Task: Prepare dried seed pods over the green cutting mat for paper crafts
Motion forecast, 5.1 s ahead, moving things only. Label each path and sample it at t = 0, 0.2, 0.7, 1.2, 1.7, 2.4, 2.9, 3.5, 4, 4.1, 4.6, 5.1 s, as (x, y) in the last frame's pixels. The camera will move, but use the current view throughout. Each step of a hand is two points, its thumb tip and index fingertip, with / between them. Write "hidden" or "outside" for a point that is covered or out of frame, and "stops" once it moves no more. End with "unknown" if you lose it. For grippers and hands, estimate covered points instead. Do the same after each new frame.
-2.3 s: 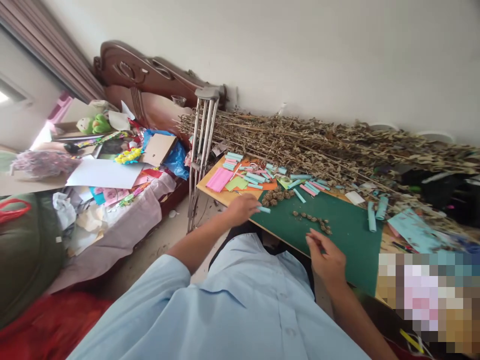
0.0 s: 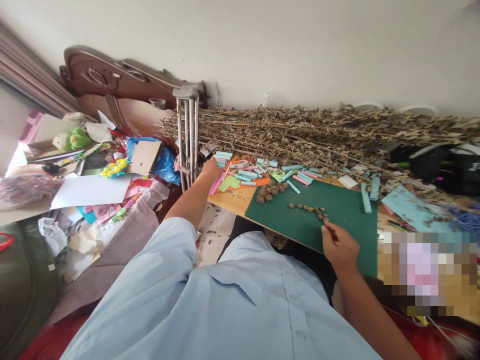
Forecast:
small light blue paper tube: hidden hidden hidden hidden (243, 190) (278, 218) (276, 217) (295, 218) (298, 227) (296, 227) (292, 217) (295, 220)
thin dark stick: (331, 232) (331, 233) (331, 232) (332, 233) (329, 229) (314, 205) (303, 196) hidden hidden hidden (306, 229) (336, 226)
left hand: (225, 169)/(215, 162) (224, 168)/(215, 161) (225, 166)/(216, 161) (221, 166)/(214, 161) (249, 190)/(249, 188) (285, 219)/(286, 220) (283, 219)/(284, 218) (299, 224)/(299, 219) (299, 231)/(303, 226) (299, 232)/(303, 227) (295, 221)/(296, 219) (298, 224)/(299, 223)
right hand: (324, 227)/(324, 222) (325, 227)/(324, 222) (324, 227)/(324, 222) (325, 228)/(325, 222) (326, 226)/(322, 222) (312, 205)/(308, 202) (299, 197)/(296, 193) (294, 225)/(300, 224) (293, 229)/(291, 226) (295, 230)/(291, 226) (299, 228)/(299, 222) (331, 223)/(329, 219)

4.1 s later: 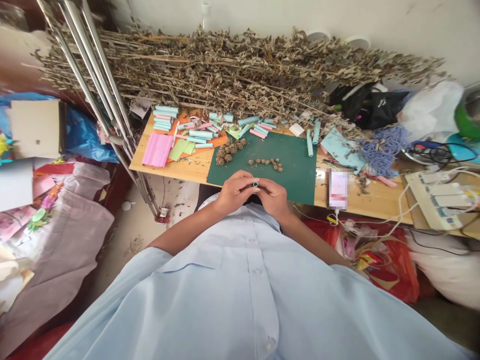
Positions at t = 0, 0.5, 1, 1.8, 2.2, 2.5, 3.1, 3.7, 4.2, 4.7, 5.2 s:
small light blue paper tube: (255, 184) (251, 175) (253, 178) (254, 178) (254, 178) (254, 178) (254, 178) (248, 173) (250, 175) (254, 182) (255, 177)
thin dark stick: hidden (264, 183) (286, 174) hidden hidden hidden hidden hidden hidden hidden hidden
small dried seed pod: (280, 169) (280, 169) (280, 169) (280, 169) (280, 169) (281, 167) (254, 176) (257, 172) (254, 178) (258, 179) (257, 176)
left hand: (258, 188)/(261, 182) (253, 179)/(254, 176) (256, 180)/(257, 179) (257, 180)/(257, 178) (256, 180)/(257, 178) (256, 181)/(257, 178) (257, 181)/(259, 179) (254, 177)/(251, 175) (245, 173)/(242, 175) (257, 186)/(259, 181) (259, 181)/(259, 181)
right hand: (254, 187)/(251, 184) (258, 183)/(257, 178) (283, 173)/(281, 169) (284, 165)/(280, 161) (284, 164)/(277, 163) (284, 162)/(280, 163) (259, 176)/(255, 176) (263, 173)/(261, 172) (262, 175)/(263, 174) stops

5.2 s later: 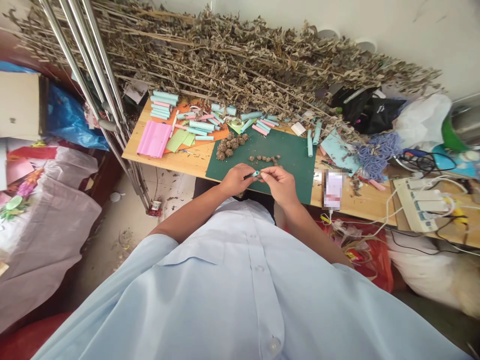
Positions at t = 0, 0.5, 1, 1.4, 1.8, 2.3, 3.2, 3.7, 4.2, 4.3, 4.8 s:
right hand: (262, 174)/(261, 172) (261, 172)/(260, 169) (261, 174)/(258, 174) (260, 176)/(257, 177) (259, 175)/(256, 174) (261, 176)/(257, 177) (262, 175)/(259, 168) (260, 174)/(255, 166) (264, 172)/(260, 162) (263, 176)/(259, 166) (259, 173)/(254, 164)

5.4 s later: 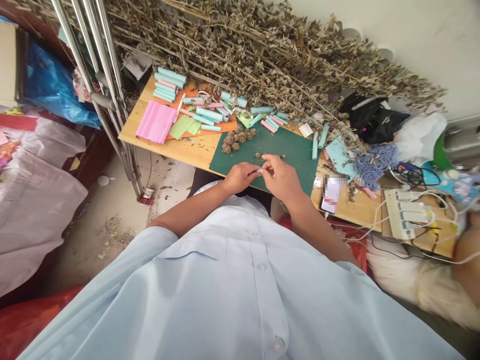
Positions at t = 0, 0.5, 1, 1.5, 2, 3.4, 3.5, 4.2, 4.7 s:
right hand: (265, 170)/(261, 158) (266, 172)/(260, 165) (261, 173)/(255, 167) (284, 158)/(283, 152) (279, 161)/(278, 157) (264, 172)/(259, 174) stops

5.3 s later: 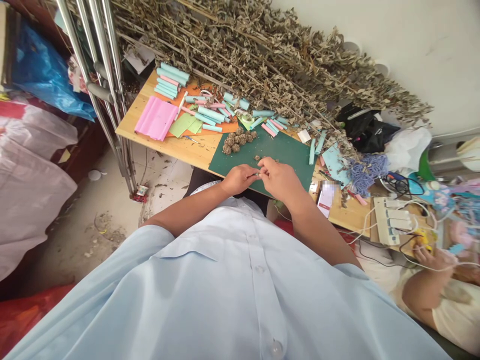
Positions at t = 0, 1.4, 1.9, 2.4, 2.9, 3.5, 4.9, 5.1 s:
right hand: (264, 174)/(257, 168) (262, 177)/(258, 180) (263, 174)/(261, 165) (262, 173)/(257, 162) (265, 178)/(259, 167) (264, 174)/(259, 165) (283, 163)/(280, 164) (275, 166)/(273, 166)

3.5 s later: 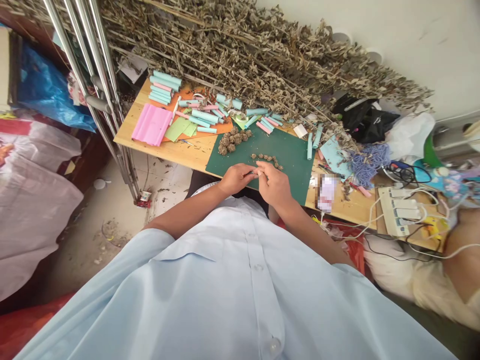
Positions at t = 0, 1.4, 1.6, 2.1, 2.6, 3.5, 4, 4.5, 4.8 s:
right hand: (260, 172)/(255, 163) (279, 160)/(277, 161) (271, 164)/(270, 163) (257, 172)/(256, 172) (258, 171)/(256, 174) (260, 171)/(255, 172) (260, 171)/(255, 164) (257, 170)/(252, 167) (260, 174)/(258, 165)

